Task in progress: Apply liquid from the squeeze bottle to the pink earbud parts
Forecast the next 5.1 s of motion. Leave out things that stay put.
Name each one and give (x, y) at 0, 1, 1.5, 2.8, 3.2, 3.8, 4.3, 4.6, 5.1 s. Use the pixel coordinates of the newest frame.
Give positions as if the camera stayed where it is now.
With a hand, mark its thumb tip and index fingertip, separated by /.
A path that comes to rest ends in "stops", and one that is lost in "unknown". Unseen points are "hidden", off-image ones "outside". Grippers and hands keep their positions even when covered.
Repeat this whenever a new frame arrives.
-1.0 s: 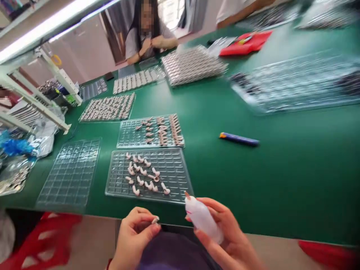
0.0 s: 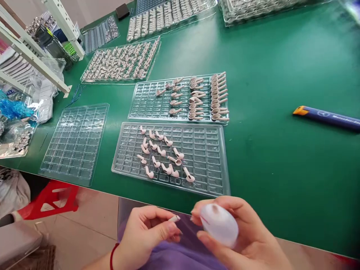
translucent squeeze bottle: (219, 224) (227, 244) (223, 241) hidden hidden (229, 250) (191, 243) stops
pink earbud shell: (174, 219) (188, 242) (187, 241) (163, 208) (162, 208) (169, 219) (168, 218) stops
left hand: (180, 225)/(178, 221) (193, 247)/(193, 247) (192, 248)/(193, 246) (166, 210)/(169, 211) (167, 211)/(168, 211) (173, 220)/(175, 222) (176, 217)/(177, 225) (178, 217)/(180, 227) (176, 215)/(178, 225)
right hand: (200, 226)/(210, 211) (198, 237)/(208, 227) (197, 236)/(208, 224) unknown

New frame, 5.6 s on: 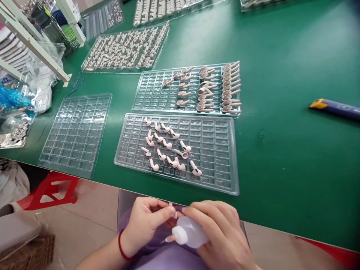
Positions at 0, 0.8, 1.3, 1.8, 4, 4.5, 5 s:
translucent squeeze bottle: (190, 232) hidden hidden (280, 212) hidden hidden hidden
clear plastic tray: (177, 152) hidden hidden (201, 152) (219, 155) stops
pink earbud shell: (173, 209) (163, 93) (161, 84) (168, 86) stops
pink earbud shell: (175, 134) (175, 134) (175, 134) (175, 134) (164, 202) (164, 201) (172, 213)
left hand: (180, 210)/(179, 218) (160, 98)/(161, 99) (155, 88)/(159, 91) (181, 111)/(183, 112) (173, 207)/(172, 203) (174, 208)/(172, 204) (181, 211)/(179, 214)

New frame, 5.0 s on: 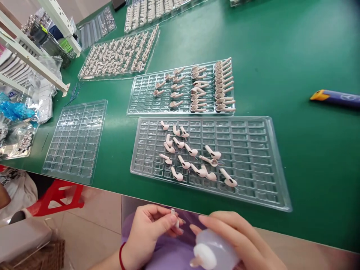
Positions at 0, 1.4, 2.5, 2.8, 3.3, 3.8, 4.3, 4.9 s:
translucent squeeze bottle: hidden (243, 269) (254, 256) (239, 245) (239, 245) (346, 242) outside outside
pink earbud shell: (174, 217) (192, 248) (200, 259) (203, 266) (200, 258) (155, 102) (152, 99) (156, 100)
left hand: (179, 215)/(179, 219) (198, 246)/(196, 253) (207, 261)/(204, 266) (212, 268)/outside (212, 261)/(209, 269) (155, 107)/(156, 105) (150, 100)/(155, 103) (159, 113)/(160, 115)

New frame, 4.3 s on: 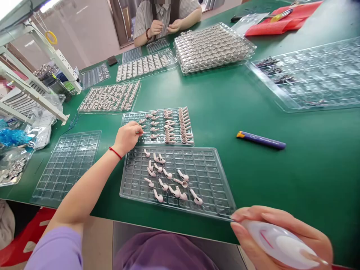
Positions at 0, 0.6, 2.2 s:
translucent squeeze bottle: (280, 245) (279, 242) (194, 240)
pink earbud shell: (147, 153) (147, 153) (162, 241)
left hand: (139, 133)/(143, 136) (146, 145)/(147, 146) (166, 247)/(170, 248)
right hand: (232, 221)/(252, 222) (230, 219)/(247, 215) (177, 242)/(182, 228)

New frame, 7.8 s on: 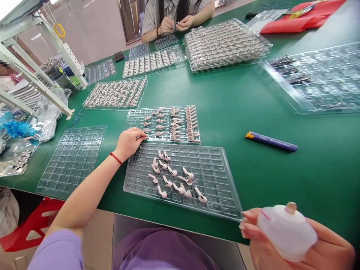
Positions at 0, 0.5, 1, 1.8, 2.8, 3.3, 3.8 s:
translucent squeeze bottle: hidden (285, 230) (247, 241) (196, 257) (179, 262) (178, 256) (179, 255)
pink earbud shell: (145, 137) (143, 140) (152, 157) (173, 243) (171, 235) (171, 231) (171, 230)
left hand: (144, 137)/(147, 138) (143, 140)/(144, 138) (151, 160)/(152, 160) (174, 249)/(180, 246) (169, 232)/(173, 253) (168, 229)/(175, 247) (168, 225)/(178, 243)

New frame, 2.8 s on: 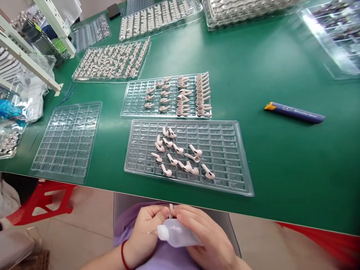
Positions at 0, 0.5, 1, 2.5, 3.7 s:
translucent squeeze bottle: (180, 233) (179, 229) (180, 227) (207, 223) (205, 226)
pink earbud shell: (171, 209) (172, 206) (172, 205) (180, 228) (175, 222)
left hand: (170, 208)/(172, 224) (169, 205)/(175, 220) (170, 201)/(178, 217) (180, 226)/(183, 227) (187, 237)/(183, 245)
right hand: (189, 224)/(176, 218) (189, 221)/(175, 213) (187, 221)/(175, 211) (188, 228)/(193, 206) (200, 235)/(187, 212)

